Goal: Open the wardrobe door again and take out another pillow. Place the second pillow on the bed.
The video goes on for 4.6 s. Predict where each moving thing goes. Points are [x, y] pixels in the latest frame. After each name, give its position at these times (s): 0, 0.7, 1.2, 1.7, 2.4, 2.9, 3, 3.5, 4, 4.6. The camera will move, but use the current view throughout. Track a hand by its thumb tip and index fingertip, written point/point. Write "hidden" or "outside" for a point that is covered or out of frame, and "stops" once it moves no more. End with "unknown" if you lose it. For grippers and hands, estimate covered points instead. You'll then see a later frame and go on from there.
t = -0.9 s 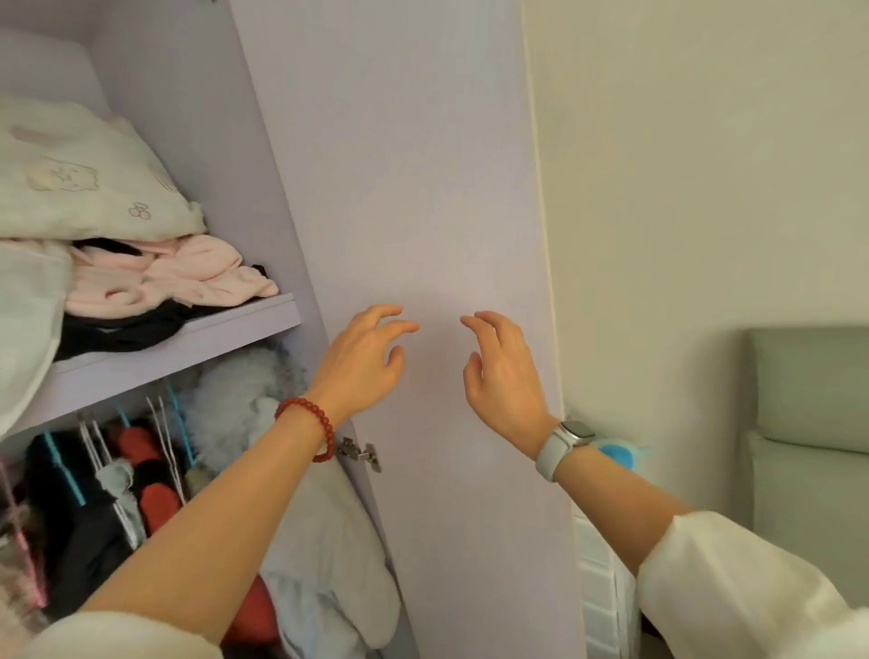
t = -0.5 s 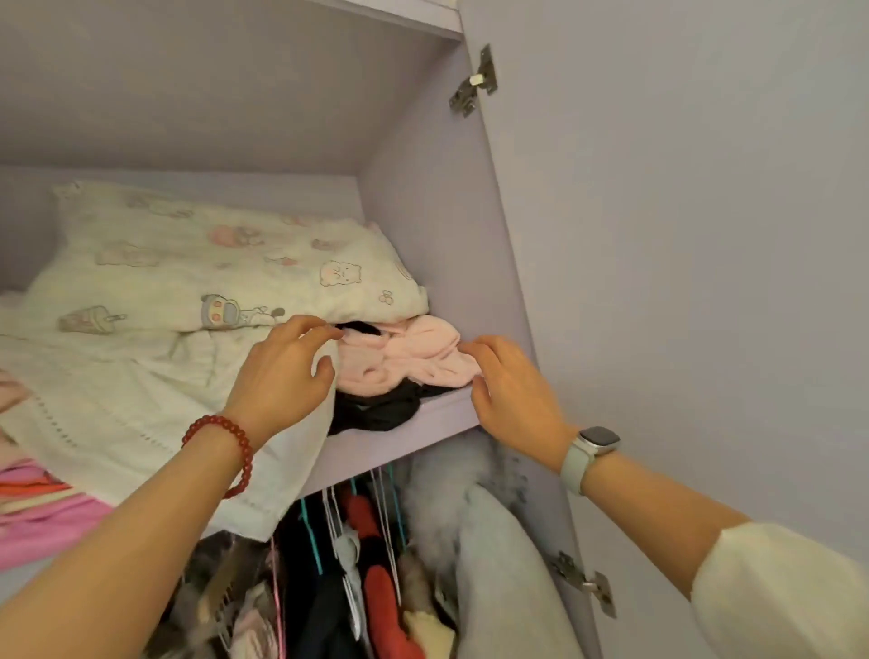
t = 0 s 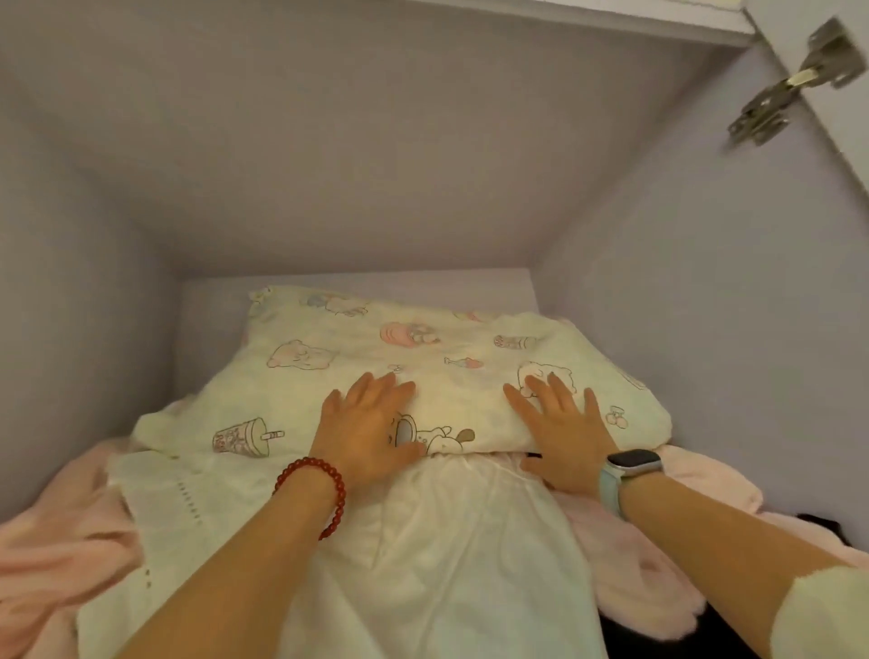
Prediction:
white cartoon-print pillow: [407, 370] [463, 328] [751, 355] hidden hidden hidden hidden hidden hidden hidden
left hand: [427, 441]/[412, 378] [426, 298]/[433, 271] [570, 257]/[596, 219] unknown
right hand: [512, 449]/[508, 380] [574, 301]/[547, 283] outside unknown

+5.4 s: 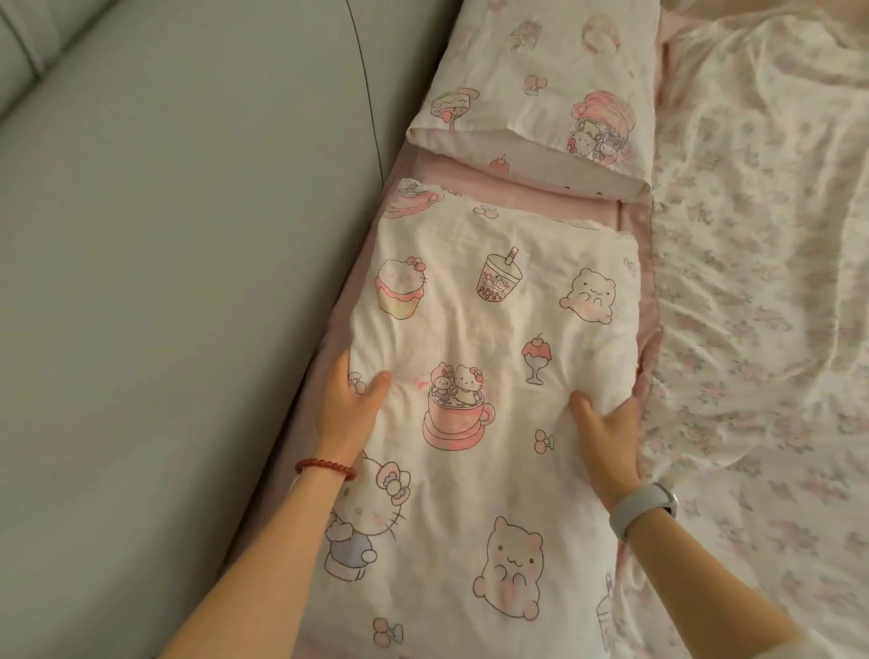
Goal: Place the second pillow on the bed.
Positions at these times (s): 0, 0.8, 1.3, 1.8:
white cartoon-print pillow: [475, 421] [470, 427] [426, 420] [428, 428]
left hand: [389, 371]/[374, 342] [338, 402]/[330, 393] [310, 406]/[288, 390] [331, 410]/[302, 397]
right hand: [575, 392]/[628, 336] [569, 416]/[598, 376] [528, 415]/[563, 382] [530, 422]/[559, 393]

